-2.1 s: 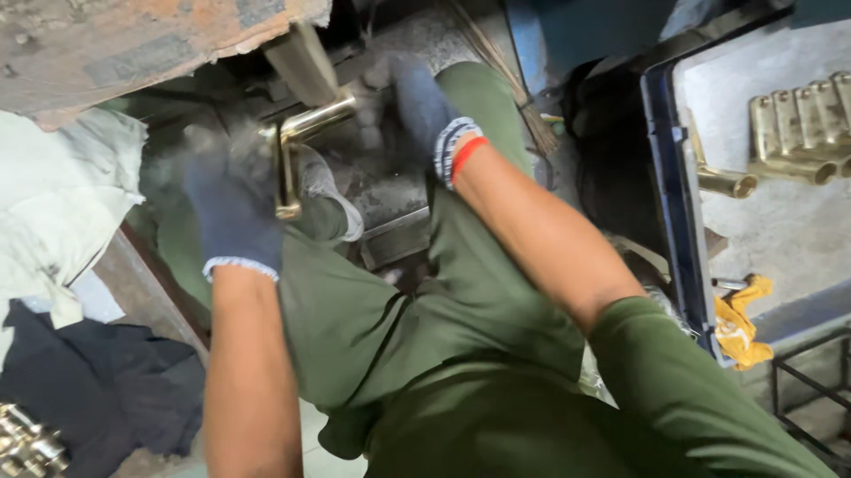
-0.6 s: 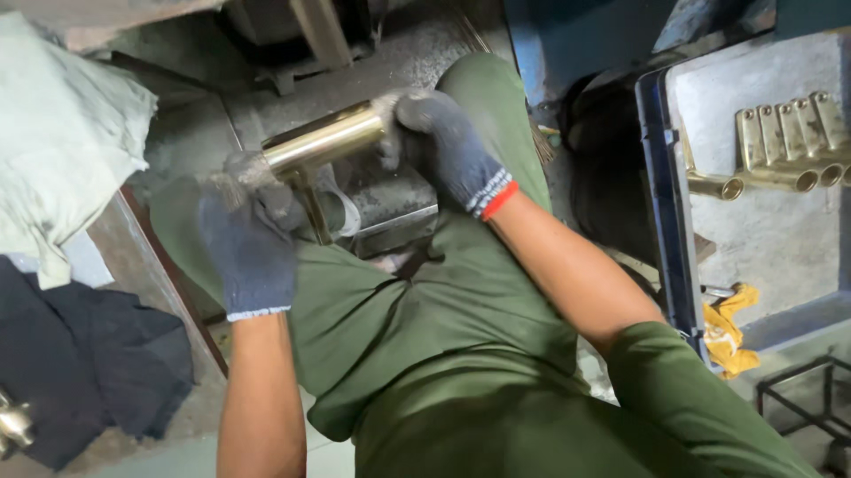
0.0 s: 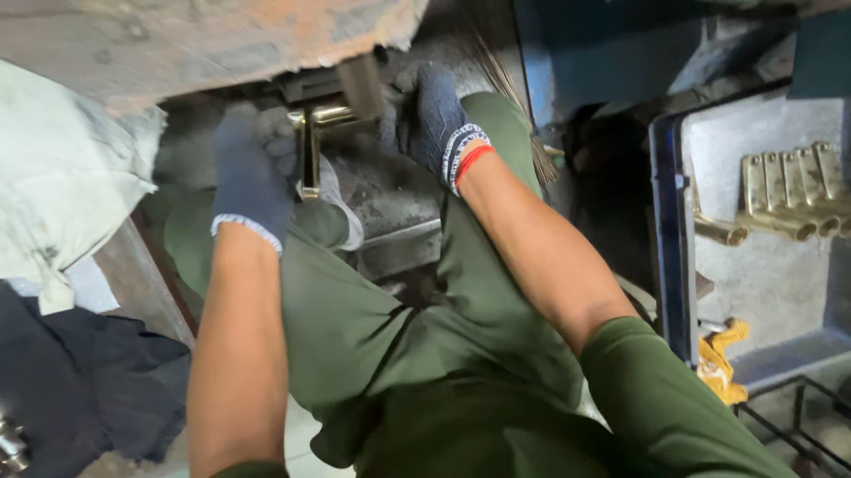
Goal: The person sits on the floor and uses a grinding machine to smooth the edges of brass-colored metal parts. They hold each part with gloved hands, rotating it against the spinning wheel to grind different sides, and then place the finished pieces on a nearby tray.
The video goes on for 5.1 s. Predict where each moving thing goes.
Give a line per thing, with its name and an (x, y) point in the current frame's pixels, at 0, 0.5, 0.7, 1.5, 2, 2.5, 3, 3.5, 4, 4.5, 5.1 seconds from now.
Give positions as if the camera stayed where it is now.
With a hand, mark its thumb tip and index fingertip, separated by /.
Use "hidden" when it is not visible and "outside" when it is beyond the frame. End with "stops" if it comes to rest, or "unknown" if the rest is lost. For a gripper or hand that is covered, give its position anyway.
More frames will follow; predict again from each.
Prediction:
brass faucet body: (316, 123) (399, 156) (401, 118) (424, 261) (413, 323) (187, 375) (13, 263) outside (4, 231) (135, 365) (210, 347)
left hand: (242, 109)/(265, 128) (311, 141)/(348, 186) (305, 89)/(354, 138) (327, 287)/(356, 300) (325, 333)/(363, 353) (65, 390)/(104, 404) outside outside outside (21, 301)/(78, 389) (72, 323)/(104, 369)
right hand: (409, 74)/(407, 81) (492, 128)/(484, 135) (486, 82)/(479, 89) (507, 262)/(490, 244) (490, 327)/(475, 303) (473, 232)/(451, 237) (447, 213)/(435, 220) (439, 222)/(430, 230) (413, 241)/(402, 234) (291, 369)/(252, 354) (326, 380)/(283, 359)

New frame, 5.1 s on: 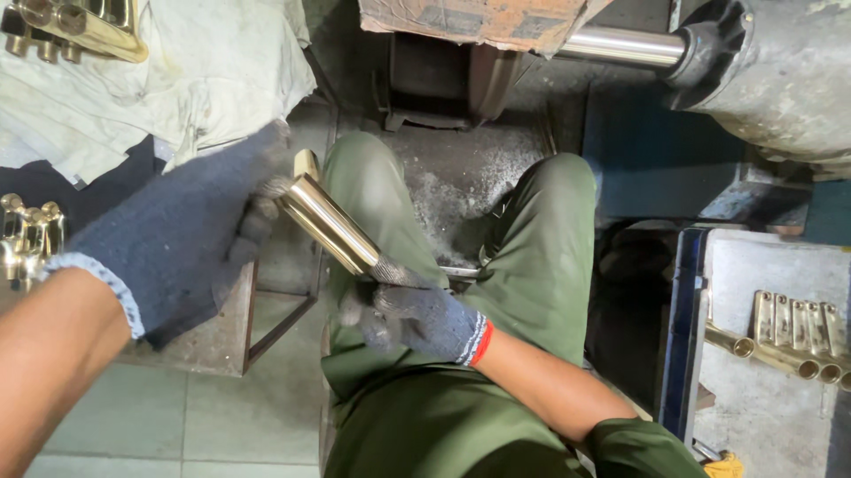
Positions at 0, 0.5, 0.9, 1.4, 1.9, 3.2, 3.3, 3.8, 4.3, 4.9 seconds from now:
brass faucet body: (326, 222) (267, 157) (139, 11) (186, 28) (157, 31) hidden hidden hidden hidden hidden
brown polishing compound block: (703, 398) hidden hidden hidden hidden hidden hidden hidden (734, 386) (478, 140)
left hand: (284, 142)/(276, 186) (151, 165)/(183, 178) (389, 238)/(398, 221) (412, 212)/(424, 196) (403, 207)/(423, 198) (467, 222)/(464, 212) (450, 222)/(442, 221) (437, 221)/(419, 219) (471, 229)/(456, 225) (466, 226)/(453, 220)
right hand: (382, 299)/(346, 280) (335, 159)/(313, 165) outside/(169, 1) (204, 11)/(221, 0) (182, 53)/(187, 36) (552, 288)/(532, 295) (585, 302)/(562, 294) (692, 386)/(724, 399) (698, 385)/(694, 371) (451, 138)/(471, 132)

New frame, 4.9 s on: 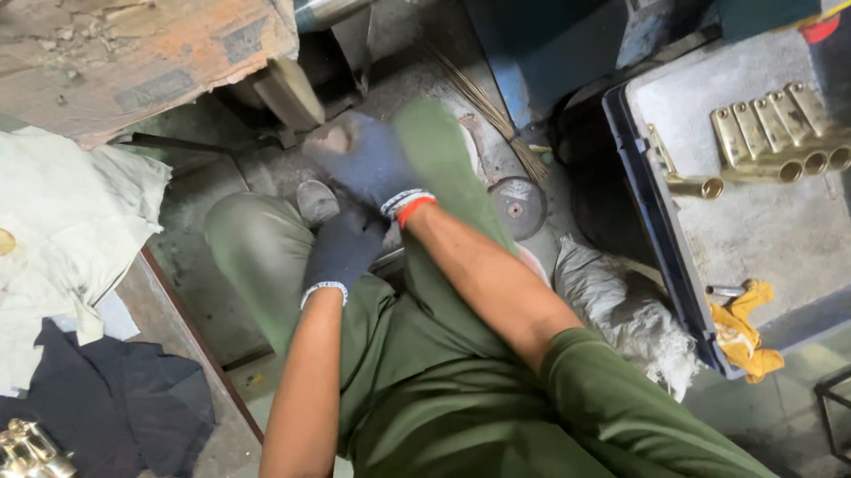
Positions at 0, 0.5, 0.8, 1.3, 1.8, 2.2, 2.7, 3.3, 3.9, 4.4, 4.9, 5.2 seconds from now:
brass faucet body: (748, 160) (748, 160) (748, 160) (751, 172) (544, 232) (380, 270) (356, 271) (311, 143) (313, 168) (280, 167) (287, 159) (297, 150)
brown polishing compound block: (330, 139) (731, 218) (701, 241) stops
left hand: (383, 217)/(373, 215) (385, 224)/(375, 220) (381, 227)/(371, 226) (383, 227)/(370, 223) (529, 289)/(540, 251) (405, 316)/(383, 280) (367, 293)/(327, 246) (295, 145)/(298, 128) (304, 181)/(298, 165) (266, 173)/(255, 146) (271, 158)/(255, 138) (286, 146)/(283, 124)
right hand: (305, 152)/(328, 127) (683, 213)/(713, 200) (700, 231)/(701, 235) (777, 155)/(772, 182) (587, 242)/(581, 241) (465, 292)/(465, 269) (446, 245)/(430, 225) (390, 109)/(379, 100) (387, 122)/(383, 117) (352, 123)/(344, 124) (361, 117)/(355, 121) (373, 114)/(366, 115)

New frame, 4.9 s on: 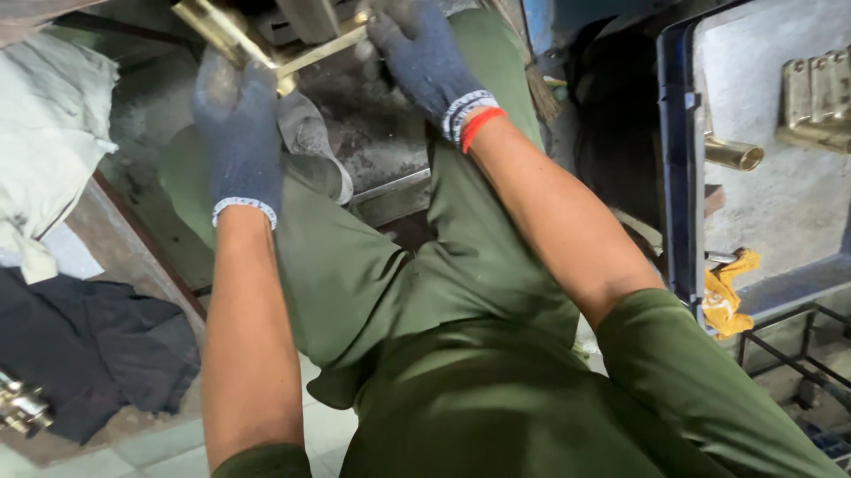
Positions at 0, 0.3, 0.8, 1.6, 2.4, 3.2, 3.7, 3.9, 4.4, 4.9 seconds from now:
brass faucet body: (277, 66) (289, 55) (282, 60) (263, 76) (328, 273) (335, 276) (305, 99) (289, 79) stops
left hand: (258, 65)/(232, 32) (277, 50)/(272, 16) (270, 50)/(271, 32) (244, 77)/(257, 66) (345, 313)/(273, 278) (337, 297)/(286, 281) (260, 114)/(245, 96) (248, 112)/(251, 89) (247, 96)/(255, 67) (258, 62)/(246, 55)
right hand: (372, 18)/(363, 22) (387, 16)/(377, 15) (376, 19)/(368, 22) (346, 21)/(337, 31) (443, 211)/(426, 177) (448, 209)/(429, 175) (390, 60)/(385, 84) unknown

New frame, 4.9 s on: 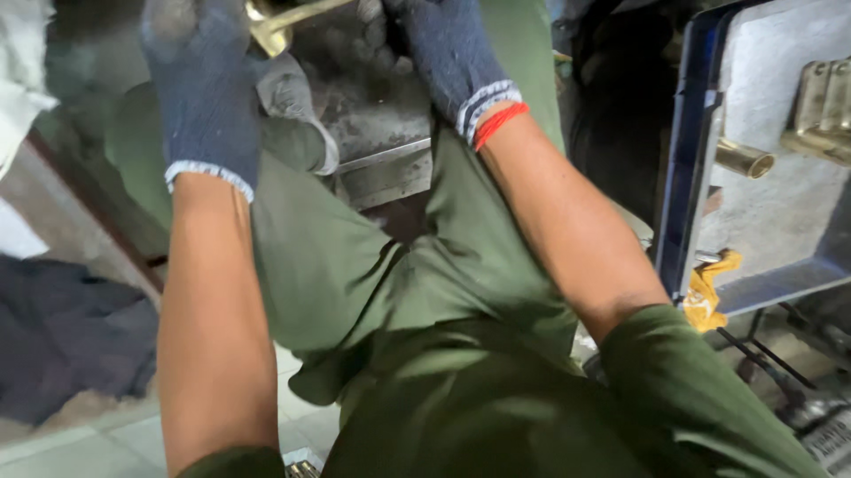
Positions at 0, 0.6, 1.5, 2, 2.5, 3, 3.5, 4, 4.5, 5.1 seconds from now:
brass faucet body: (273, 27) (345, 276) (269, 34) (279, 35) (288, 72) (342, 264) (323, 51) (245, 33) (272, 14) (274, 10)
left hand: (238, 10)/outside (345, 306)/(294, 277) (220, 71)/(223, 29) (233, 70)/(232, 22) (242, 73)/(245, 44) (344, 278)/(283, 243) (278, 74)/(235, 27) (196, 39)/(165, 7) outside outside
right hand: outside/(377, 20) (477, 210)/(460, 168) unknown

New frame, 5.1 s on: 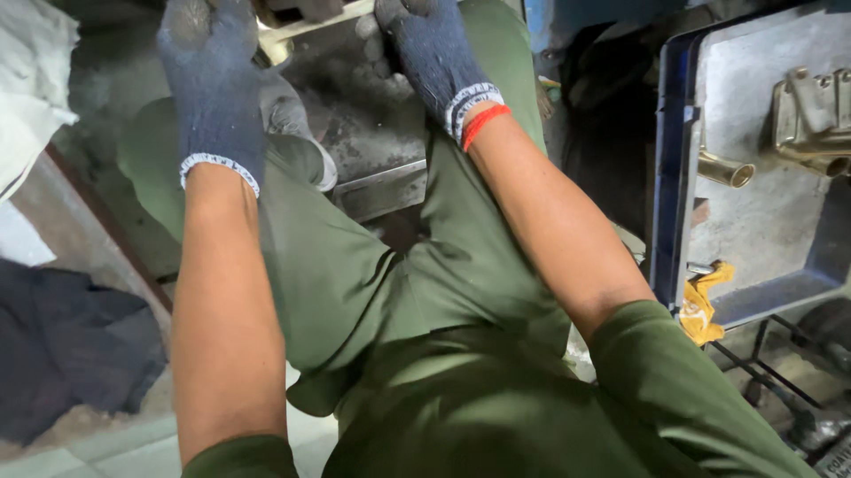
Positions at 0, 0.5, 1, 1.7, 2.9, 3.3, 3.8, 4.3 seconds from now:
brass faucet body: (282, 36) (281, 151) (345, 294) (307, 197) (264, 100) (332, 248) (365, 277) (395, 251)
left hand: outside/(241, 12) (255, 169)/(231, 141) (349, 335)/(304, 320) (291, 214)/(256, 185) (277, 116)/(227, 94) (351, 294)/(281, 261) (389, 326)/(334, 306) (415, 312)/(397, 288)
right hand: (380, 2)/(375, 20) (388, 103)/(372, 96) (461, 233)/(443, 190) (415, 140)/(395, 117) (344, 23)/(324, 16) (416, 173)/(391, 132) (437, 186)/(393, 154) (428, 163)/(408, 131)

